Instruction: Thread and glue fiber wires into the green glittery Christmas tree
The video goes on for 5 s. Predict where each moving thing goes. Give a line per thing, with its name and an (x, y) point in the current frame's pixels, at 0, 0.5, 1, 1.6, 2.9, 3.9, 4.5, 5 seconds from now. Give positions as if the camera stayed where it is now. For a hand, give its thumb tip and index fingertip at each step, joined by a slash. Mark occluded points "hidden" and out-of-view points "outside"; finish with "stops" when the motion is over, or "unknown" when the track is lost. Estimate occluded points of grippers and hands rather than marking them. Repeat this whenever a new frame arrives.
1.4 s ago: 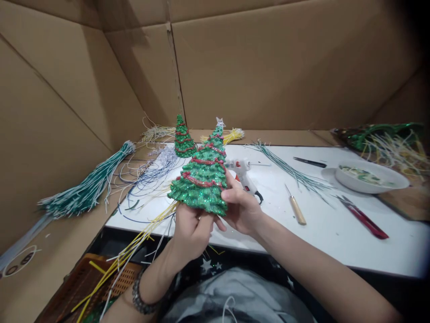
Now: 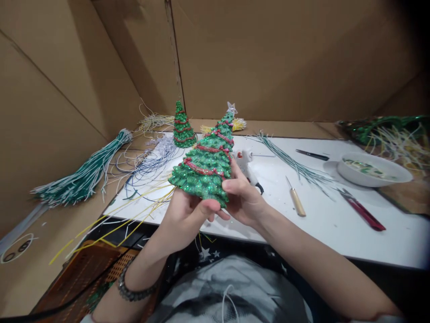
green glittery Christmas tree with star: (209, 165) (209, 164) (208, 165) (219, 158) (235, 163) (245, 171) stops
left hand: (218, 202)/(219, 199) (219, 201)/(223, 196) (220, 201)/(225, 199) (219, 189)/(219, 187) (120, 160)/(126, 181) (167, 181)/(154, 194) (147, 178)/(147, 182) (100, 183)/(120, 192)
right hand: (219, 185)/(213, 150) (220, 183)/(214, 153) (220, 185)/(213, 155) (219, 179)/(225, 148) (274, 148)/(224, 139) (286, 154)/(227, 141) (281, 153)/(231, 141) (281, 152)/(231, 138)

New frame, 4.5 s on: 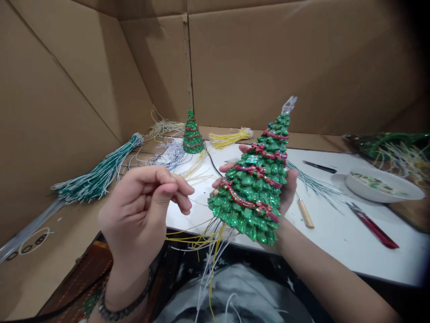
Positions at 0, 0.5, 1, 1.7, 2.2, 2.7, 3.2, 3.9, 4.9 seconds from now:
green glittery Christmas tree with star: (257, 182) (257, 181) (257, 179) (261, 176) (152, 118) (120, 103) (135, 110) (175, 126) (118, 103)
yellow and white wire strands: hidden hidden hidden hidden hidden hidden (215, 136) (269, 141) (203, 185)
left hand: (174, 181)/(175, 184) (145, 183)/(156, 192) (186, 192)/(183, 193) (214, 187)/(230, 176) (132, 159)/(140, 156) (104, 149)/(110, 151) (126, 149)/(130, 151) (161, 157)/(165, 157) (109, 151)/(117, 151)
right hand: (294, 165)/(244, 150) (294, 164)/(245, 148) (293, 160)/(247, 146) (296, 162)/(251, 140) (212, 164)/(209, 168) (202, 183)/(200, 187) (238, 143)/(239, 150) (280, 131)/(252, 135) (192, 173)/(190, 178)

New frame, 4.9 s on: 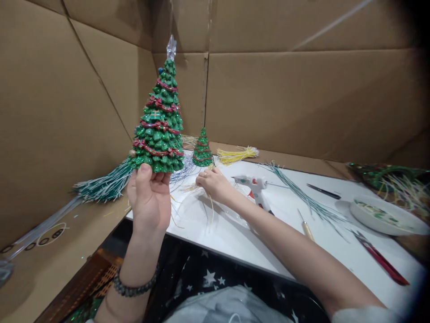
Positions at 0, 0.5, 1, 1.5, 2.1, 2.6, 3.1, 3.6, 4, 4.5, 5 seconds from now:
green glittery Christmas tree with star: (161, 124) (179, 132) (198, 146) (197, 145) (203, 148) (214, 150) (216, 152) (219, 154) (221, 155) (223, 155) (225, 157)
yellow and white wire strands: (210, 197) (240, 187) (248, 248) (253, 245) (255, 262) (253, 267) (257, 252) (253, 277) (254, 277) (263, 265) hidden
left hand: (148, 160)/(151, 160) (168, 165)/(170, 164) (202, 184)/(194, 176) (198, 185)/(191, 176) (196, 181)/(193, 176) (207, 188)/(200, 180) (207, 191)/(203, 183) unknown
right hand: (201, 185)/(199, 189) (221, 164)/(208, 160) (229, 196)/(215, 192) (221, 196)/(213, 188) (226, 197)/(218, 187) (226, 200)/(219, 190) (229, 200)/(223, 196) (229, 212)/(217, 208) (229, 206)/(220, 206) (231, 205)/(227, 197) (259, 212)/(260, 217)

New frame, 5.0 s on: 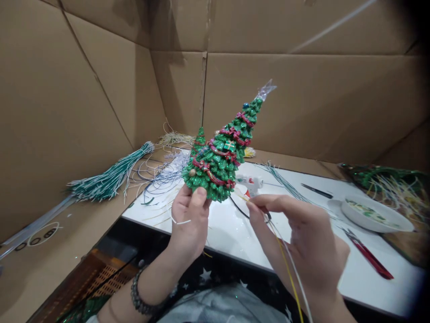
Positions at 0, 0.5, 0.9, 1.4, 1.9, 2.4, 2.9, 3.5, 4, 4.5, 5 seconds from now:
green glittery Christmas tree with star: (222, 156) (210, 185) (199, 203) (225, 210) (229, 208) (225, 208) (221, 212) stops
wooden-handled awl: hidden hidden (302, 233) (301, 228) (339, 223) (265, 204) (257, 202) (256, 203) (260, 197) (261, 201) (268, 206)
yellow and white wire strands: hidden (335, 258) (295, 206) (291, 215) stops
left hand: (204, 184)/(204, 177) (196, 177)/(193, 185) (193, 186)/(186, 197) (217, 192)/(208, 206) (212, 184)/(217, 177) (220, 187)/(230, 194) stops
right hand: (254, 210)/(256, 214) (276, 214)/(287, 238) (296, 211)/(306, 228) (301, 231)/(302, 229) (320, 218)/(325, 209) (298, 193)/(267, 211) (273, 192)/(251, 210) (268, 197)/(247, 214) (283, 186)/(257, 208) (273, 188)/(251, 209) (293, 198)/(260, 214)

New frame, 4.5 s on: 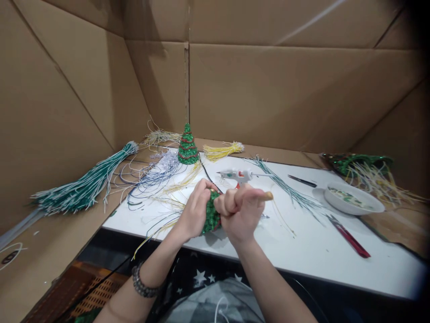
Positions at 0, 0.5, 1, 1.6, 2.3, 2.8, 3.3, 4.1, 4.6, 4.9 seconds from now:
green glittery Christmas tree with star: (212, 214) (214, 213) (213, 213) (212, 214) (215, 215) (215, 214) (215, 216) (217, 221) (219, 214) (220, 211)
wooden-handled awl: (249, 199) (258, 204) (252, 186) (249, 184) (258, 191) (261, 200) (250, 194) (233, 196) (265, 238) (233, 220)
left hand: (208, 186)/(216, 193) (208, 187)/(216, 193) (207, 187)/(217, 193) (207, 186)/(215, 193) (209, 188)/(218, 194) (209, 187)/(217, 194) (211, 190)/(218, 196) (216, 194)/(219, 201) (212, 190)/(220, 195) (217, 196)/(220, 198)
right hand: (261, 185)/(240, 207) (282, 194)/(250, 211) (264, 169)/(245, 197) (247, 168)/(239, 197) (267, 172)/(250, 202) (267, 184)/(247, 209) (243, 178)/(237, 210) (214, 186)/(229, 212) (259, 224)/(246, 240) (214, 207)/(231, 229)

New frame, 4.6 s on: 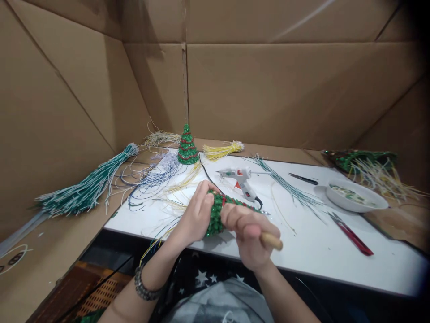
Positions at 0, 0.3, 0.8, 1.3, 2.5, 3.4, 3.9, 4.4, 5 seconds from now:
green glittery Christmas tree with star: (218, 214) (219, 210) (219, 215) (222, 206) (230, 215) (192, 175) (181, 176) (160, 171) (197, 148)
wooden-handled awl: (262, 236) (230, 219) (257, 196) (238, 230) (306, 215) (315, 224) stops
left hand: (211, 190)/(219, 195) (215, 196)/(219, 198) (213, 192)/(221, 196) (215, 194)/(220, 197) (204, 201)/(195, 219) (190, 188)/(200, 174) (182, 183)/(192, 173) (173, 186)/(184, 168) (177, 174)/(178, 160)
right hand: (255, 223)/(244, 239) (211, 206)/(228, 228) (251, 179)/(250, 206) (219, 215)/(229, 239) (310, 216)/(306, 214) (316, 214)/(305, 223) (293, 211)/(288, 226) (205, 235)/(200, 232) (222, 218)/(218, 225)

